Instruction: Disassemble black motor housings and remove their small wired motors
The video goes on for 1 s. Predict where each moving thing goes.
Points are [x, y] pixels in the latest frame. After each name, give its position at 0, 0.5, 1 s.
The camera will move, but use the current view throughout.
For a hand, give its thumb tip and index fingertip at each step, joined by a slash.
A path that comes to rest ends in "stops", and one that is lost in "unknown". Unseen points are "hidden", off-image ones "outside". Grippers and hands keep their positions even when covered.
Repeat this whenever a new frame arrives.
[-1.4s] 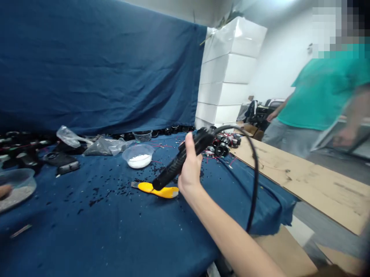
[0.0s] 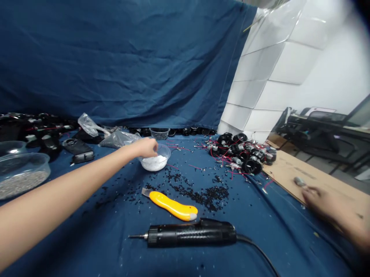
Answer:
left hand: [156, 155]/[156, 153] [161, 156]/[157, 154] [151, 173]/[149, 183]

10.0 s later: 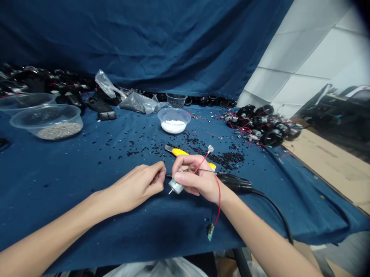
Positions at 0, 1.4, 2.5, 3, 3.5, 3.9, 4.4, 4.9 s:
small silver motor with wires: [177, 184] [162, 188] [162, 179] [161, 179] [161, 181] [157, 183] [159, 180] [159, 180]
left hand: [166, 180]/[159, 185] [159, 189]/[155, 196] [159, 185]/[156, 188] [158, 185]/[158, 178] [156, 185]/[158, 175] [154, 187]/[160, 167] [157, 187]/[157, 177] [156, 186]/[156, 177]
right hand: [172, 178]/[178, 180] [153, 194]/[158, 192] [153, 187]/[156, 182] [151, 187]/[154, 183] [151, 190]/[156, 186] [150, 194]/[152, 187] [150, 190]/[152, 183] [150, 190]/[151, 184]

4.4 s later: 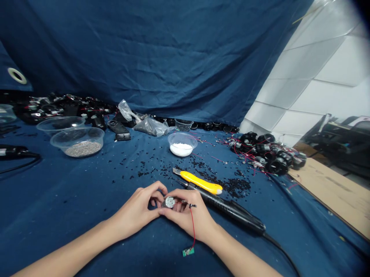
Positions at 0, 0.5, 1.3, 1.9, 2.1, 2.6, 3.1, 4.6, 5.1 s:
small silver motor with wires: [169, 202] [169, 203] [168, 203] [168, 201] [168, 201] [165, 200] [164, 200] [165, 199] [182, 197]
left hand: [167, 210]/[167, 200] [166, 209]/[166, 199] [167, 211]/[161, 202] [167, 211]/[163, 203] [164, 211]/[166, 202] [164, 211]/[161, 196] [158, 206]/[159, 198] [159, 202]/[157, 194] [174, 213]/[170, 199]
right hand: [161, 212]/[162, 206] [160, 213]/[162, 206] [160, 211]/[167, 212] [161, 211]/[167, 210] [160, 211]/[167, 207] [155, 204]/[169, 202] [160, 203]/[166, 202] [163, 200]/[168, 199] [176, 195]/[175, 207]

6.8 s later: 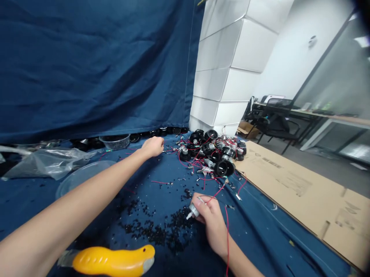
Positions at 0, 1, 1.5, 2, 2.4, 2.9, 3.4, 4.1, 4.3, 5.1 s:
small silver motor with wires: [196, 209] [185, 212] [188, 208] [189, 208] outside outside outside outside outside outside
tiny white plastic gear: [189, 216] [179, 219] [180, 216] [183, 214] outside hidden hidden hidden hidden hidden
right hand: [192, 196]/[197, 218] [181, 202]/[189, 220] [182, 199]/[189, 217] [188, 199]/[193, 213] outside outside outside outside outside outside

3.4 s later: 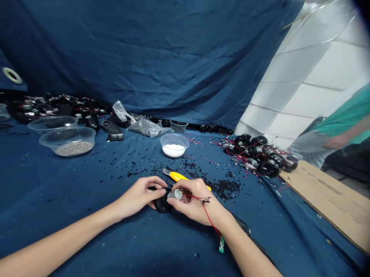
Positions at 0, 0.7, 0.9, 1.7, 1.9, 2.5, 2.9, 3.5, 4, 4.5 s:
left hand: [169, 191]/[167, 188] [169, 194]/[168, 191] [169, 194]/[169, 190] [171, 196]/[170, 192] stops

